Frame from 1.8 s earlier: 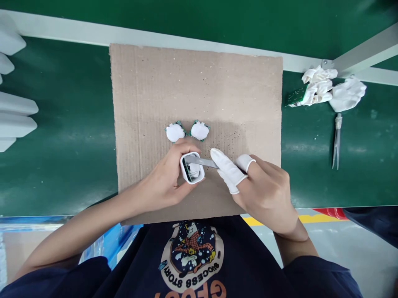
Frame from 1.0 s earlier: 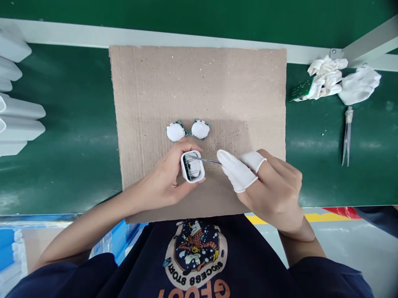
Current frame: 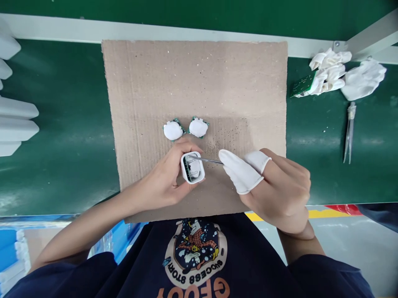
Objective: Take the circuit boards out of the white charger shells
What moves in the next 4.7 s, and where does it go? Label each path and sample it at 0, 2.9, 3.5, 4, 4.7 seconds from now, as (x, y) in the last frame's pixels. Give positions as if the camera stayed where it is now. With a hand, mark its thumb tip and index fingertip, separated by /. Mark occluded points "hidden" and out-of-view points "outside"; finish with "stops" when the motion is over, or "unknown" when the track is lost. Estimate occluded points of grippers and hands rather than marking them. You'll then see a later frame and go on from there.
white charger shell with circuit board: (193, 168) (196, 180) (193, 178) (157, 189) hidden
metal tweezers: (210, 161) hidden hidden (300, 114) (228, 120)
left hand: (197, 175)/(203, 154) (206, 203)/(214, 166) (204, 194)/(211, 159) (198, 189)/(199, 156) (162, 141)/(148, 113)

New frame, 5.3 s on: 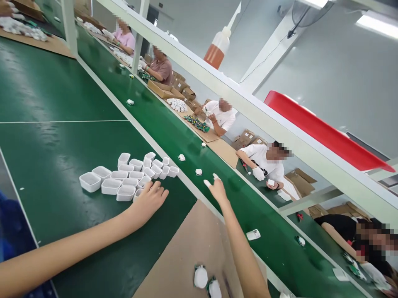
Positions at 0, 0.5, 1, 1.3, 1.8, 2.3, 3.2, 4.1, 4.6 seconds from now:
white charger shell: (141, 195) (161, 222) (184, 253) (185, 248) (204, 246) outside outside outside outside
green circuit board with white pad: (199, 172) (210, 226) (217, 251) stops
green circuit board with white pad: (182, 157) (182, 157) (182, 157) (190, 166) outside outside outside outside outside
left hand: (154, 199)/(164, 200) (181, 245)/(191, 239) (177, 275)/(196, 243) (177, 270)/(192, 255) (205, 263)/(211, 242) outside outside outside outside
right hand: (211, 181)/(213, 178) (210, 226)/(206, 215) (197, 182)/(195, 171) (192, 173)/(193, 170) (234, 257)/(235, 237) outside outside outside outside

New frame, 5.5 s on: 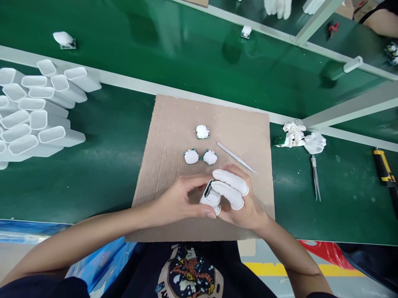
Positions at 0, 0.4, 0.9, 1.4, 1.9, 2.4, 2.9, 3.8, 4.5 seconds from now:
metal tweezers: (236, 156) (236, 156) (236, 156) (236, 156) (236, 156) (236, 156) (245, 161) (274, 177) (271, 219)
white charger shell: (210, 195) (211, 198) (206, 198) (204, 190) (202, 178) (202, 180) (198, 189) (207, 189) (203, 190)
green circuit board with white pad: (210, 193) (211, 198) (210, 199) (211, 190) (207, 178) (205, 180) (199, 189) (210, 189) (211, 189)
green circuit board with white pad: (64, 40) (64, 40) (64, 40) (64, 40) (64, 40) (130, 58) (167, 140) (175, 138) (175, 138)
left hand: (222, 218)/(221, 194) (221, 224)/(225, 191) (213, 211)/(226, 183) (214, 207)/(219, 174) (207, 187)/(207, 160) (207, 198)/(209, 162) (214, 216)/(203, 188) (212, 196)/(217, 180) (209, 193)/(214, 176)
right hand: (209, 198)/(209, 188) (212, 204)/(211, 192) (226, 209)/(217, 200) (218, 196)/(213, 188) (215, 149)/(205, 143) (127, 66)/(128, 56) (179, 145)/(173, 130) (266, 183)/(272, 174) (246, 219)/(254, 216)

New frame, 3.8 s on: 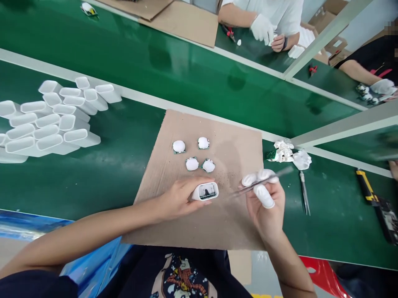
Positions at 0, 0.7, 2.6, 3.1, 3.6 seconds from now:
metal tweezers: (261, 181) (257, 214) hidden hidden (233, 222)
left hand: (209, 198)/(215, 183) (207, 196)/(213, 180) (212, 206)/(213, 187) (212, 209)/(217, 189) (208, 201)/(215, 186)
right hand: (255, 186)/(260, 179) (239, 222)/(244, 213) unknown

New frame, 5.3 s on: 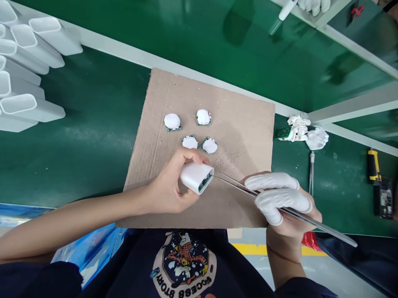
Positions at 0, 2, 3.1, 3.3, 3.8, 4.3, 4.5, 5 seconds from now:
metal tweezers: (280, 207) (276, 170) (229, 143) stops
white charger shell: (197, 177) (193, 168) (235, 77) (241, 76) hidden hidden hidden hidden
green circuit board with white pad: (205, 181) (198, 169) hidden hidden hidden hidden hidden hidden
white charger shell: (32, 108) (32, 108) (32, 108) (40, 109) (58, 112) (112, 135) (143, 137) (192, 153)
green circuit board with white pad: hidden outside outside outside (45, 2) (173, 82) (215, 142) (256, 154)
left hand: (200, 188)/(202, 168) (188, 186)/(206, 157) (110, 112)/(119, 108) (23, 116)/(32, 100) (39, 123)/(50, 108) (109, 150)/(107, 133) (138, 151)/(132, 131) (215, 168)/(207, 152)
right hand: (257, 201)/(253, 205) (263, 168)/(260, 158) (243, 61)/(249, 55) (214, 55)/(212, 35) (76, 34)/(69, 19) (191, 73)/(187, 85) (233, 137)/(223, 126) (256, 152)/(240, 132)

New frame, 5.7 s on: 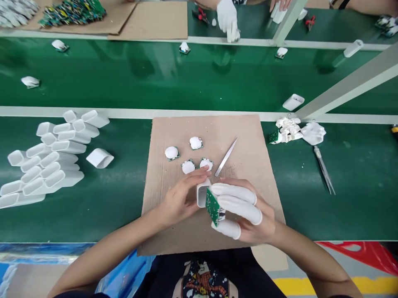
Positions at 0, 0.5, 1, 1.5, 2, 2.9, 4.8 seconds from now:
white charger shell: (203, 194) (204, 197) (204, 194) (203, 190) (204, 189) (204, 204) (223, 99)
green circuit board with white pad: (215, 207) (212, 205) (213, 199) (216, 195) (210, 190) (203, 205) hidden
left hand: (208, 199)/(209, 179) (209, 201)/(211, 180) (207, 196)/(212, 178) (209, 194)/(212, 175) (210, 195)/(213, 173) (203, 208)/(227, 187) unknown
right hand: (217, 221)/(219, 199) (216, 219)/(213, 200) (211, 214)/(213, 193) (211, 205)/(213, 184) (204, 208)/(206, 189) (221, 211)/(216, 213) (216, 95)/(219, 86)

